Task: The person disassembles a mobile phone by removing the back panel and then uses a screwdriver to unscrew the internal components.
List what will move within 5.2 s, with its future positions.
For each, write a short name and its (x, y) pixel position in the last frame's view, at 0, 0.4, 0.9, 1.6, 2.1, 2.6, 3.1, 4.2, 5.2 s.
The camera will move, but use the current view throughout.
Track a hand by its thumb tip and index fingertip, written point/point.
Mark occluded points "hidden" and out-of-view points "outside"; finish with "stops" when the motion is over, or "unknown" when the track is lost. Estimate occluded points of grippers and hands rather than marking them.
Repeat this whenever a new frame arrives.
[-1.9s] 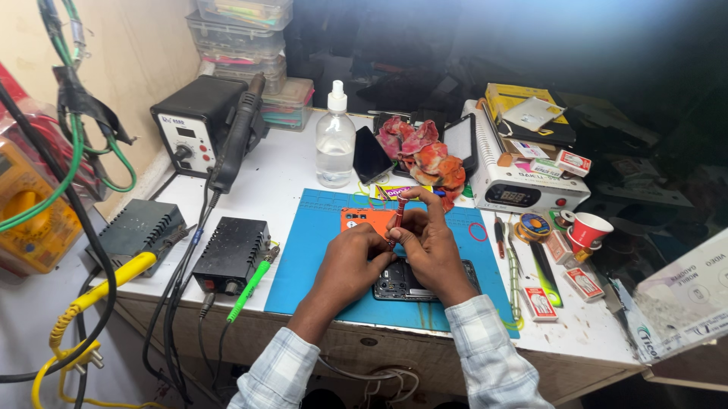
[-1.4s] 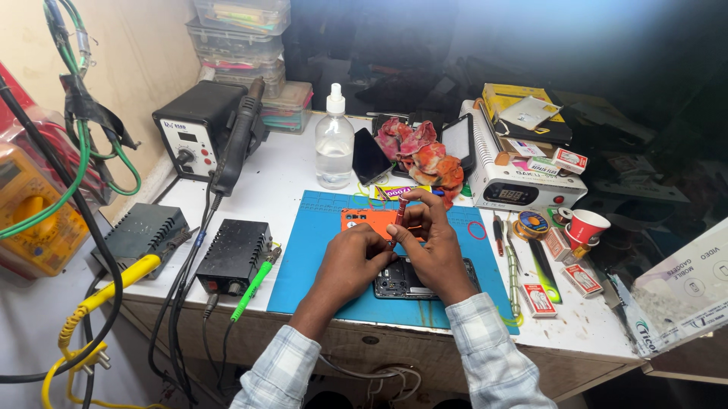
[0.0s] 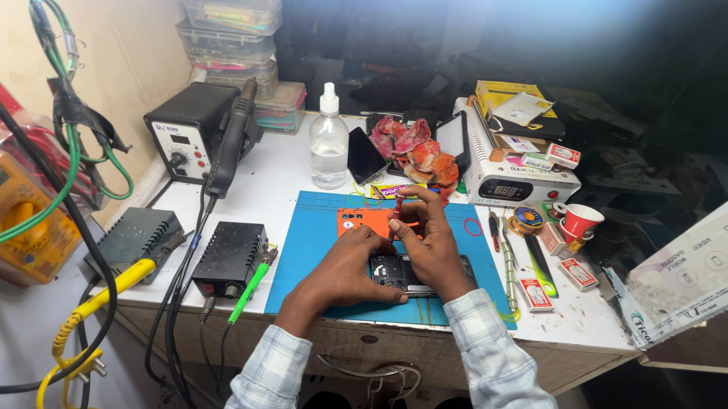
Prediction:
red precision screwdriver: (396, 216) (401, 216) (393, 206) (390, 205) (388, 204) (388, 205) (402, 199) (431, 189) (388, 206)
opened black phone body: (419, 276) (414, 271) (413, 269) (411, 266) stops
left hand: (399, 302)/(388, 253) (393, 297)/(385, 247) (389, 292)/(382, 245) (385, 249)/(378, 239) (379, 244)/(375, 240) (373, 248)/(375, 241) (383, 244)/(375, 242) (375, 211)/(379, 209) (386, 291)/(354, 208)
right hand: (390, 223)/(402, 194) (399, 221)/(408, 194) (383, 215)/(395, 185) (385, 211)/(391, 180) (381, 215)/(388, 179) (382, 214)/(390, 180) (402, 204)/(412, 172) (431, 191)/(450, 163) (387, 213)/(399, 184)

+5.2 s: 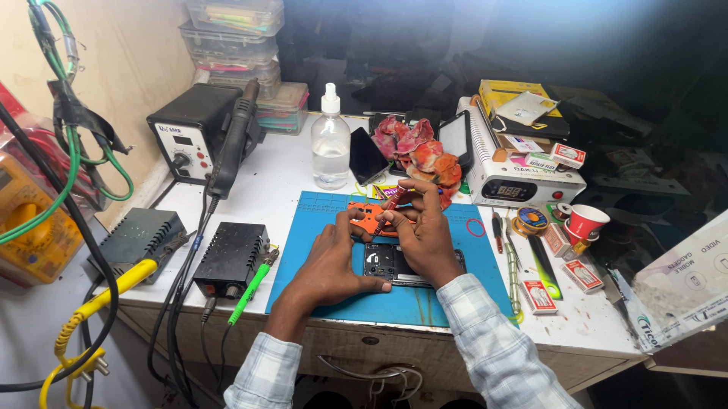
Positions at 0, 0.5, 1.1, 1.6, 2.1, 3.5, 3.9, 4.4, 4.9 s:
red precision screwdriver: (390, 207) (383, 208) (377, 207) stops
left hand: (388, 292)/(356, 209) (388, 291)/(355, 211) (365, 239)/(365, 233) (367, 245)/(366, 238) (365, 245)/(361, 242) (355, 243)/(363, 235) (362, 239)/(362, 234) (370, 244)/(367, 238) (368, 243)/(363, 238)
right hand: (389, 214)/(401, 185) (383, 216)/(391, 187) (379, 209)/(382, 184) (378, 207)/(379, 184) (371, 211)/(379, 185) (380, 207)/(383, 183) (380, 207)/(385, 184) (376, 209)/(385, 185) (370, 213)/(380, 182)

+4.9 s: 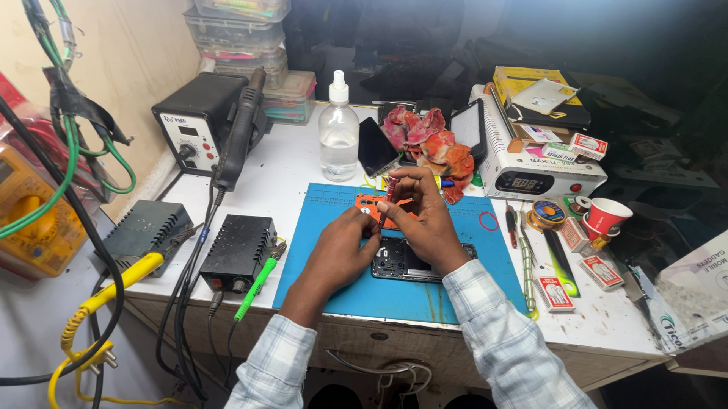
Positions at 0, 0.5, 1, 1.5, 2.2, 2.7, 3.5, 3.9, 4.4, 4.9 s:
red precision screwdriver: (387, 201) (386, 200) (393, 195) (434, 181) (436, 180) (437, 180) (407, 195) (401, 199) (402, 197) (386, 216)
left hand: (377, 238)/(372, 234) (372, 243)/(370, 232) (370, 251)/(370, 229) (372, 256)/(371, 231) (371, 243)/(374, 234) (383, 206)/(378, 208) (395, 284)/(372, 213) (390, 284)/(376, 220) (391, 283)/(377, 218) (389, 283)/(373, 222)
right hand: (380, 207)/(390, 175) (383, 208)/(391, 174) (388, 208)/(399, 171) (431, 181)/(457, 151) (433, 182)/(458, 150) (434, 180)/(459, 150) (401, 203)/(413, 165) (394, 208)/(408, 171) (396, 206)/(413, 170) (379, 223)/(391, 190)

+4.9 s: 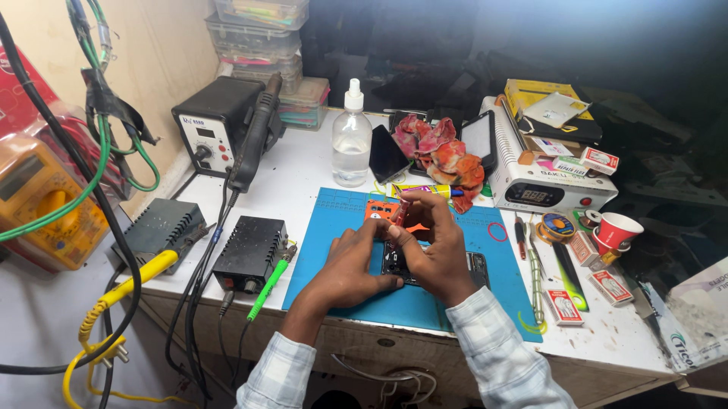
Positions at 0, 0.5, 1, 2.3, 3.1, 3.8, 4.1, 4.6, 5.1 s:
left hand: (399, 287)/(385, 226) (400, 285)/(387, 234) (398, 283)/(385, 231) (385, 265)/(381, 259) (388, 264)/(382, 257) (390, 268)/(381, 258) (391, 268)/(382, 256) (391, 268)/(382, 256) (393, 271)/(386, 248)

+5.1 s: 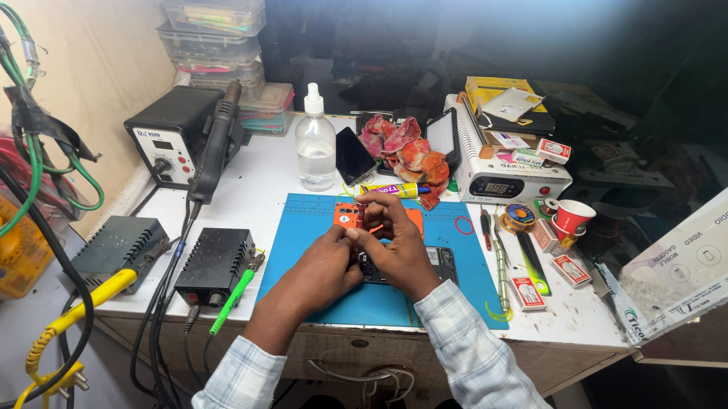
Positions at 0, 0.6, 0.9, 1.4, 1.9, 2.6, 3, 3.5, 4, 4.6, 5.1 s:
red precision screwdriver: (358, 224) (371, 218) (390, 205) (391, 204) (392, 204) (397, 203) (396, 205) (401, 204) (400, 204) (409, 202) (415, 200)
left hand: (359, 271)/(351, 250) (354, 267)/(350, 260) (354, 271)/(348, 264) (352, 258)/(344, 254) (353, 256)/(348, 254) (349, 261)/(344, 251) (351, 267)/(347, 253) (354, 268)/(348, 254) (355, 268)/(349, 253) (357, 231)/(344, 230) (364, 208)/(359, 209)
right hand: (353, 234)/(360, 198) (367, 219)/(379, 189) (384, 205)/(402, 175) (385, 203)/(404, 176) (388, 201)/(409, 173) (390, 200)/(412, 172) (393, 200)/(415, 172) (397, 199)/(419, 172) (397, 198)/(419, 172) (407, 194)/(429, 170) (412, 193)/(437, 171)

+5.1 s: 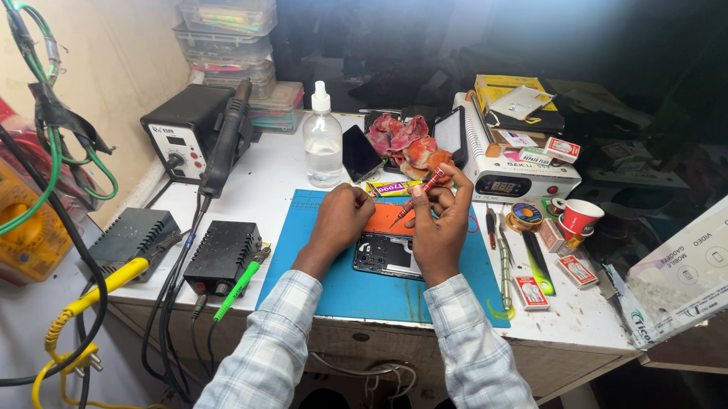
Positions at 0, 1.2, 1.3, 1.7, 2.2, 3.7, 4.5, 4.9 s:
red precision screwdriver: (417, 195) (382, 219) (381, 219) (378, 222) (380, 231) (389, 226) (386, 227) (382, 230)
left hand: (369, 204)/(364, 205) (371, 280)/(357, 240) (371, 279)/(358, 240) (370, 280)/(359, 241) (370, 262)/(376, 247) (358, 264)/(372, 255) stops
right hand: (415, 188)/(440, 167) (376, 220)/(385, 193) (375, 220)/(383, 193) (375, 224)/(382, 198) (383, 231)/(386, 205) (383, 229)/(397, 200) (381, 231)/(397, 201) (376, 235)/(392, 205)

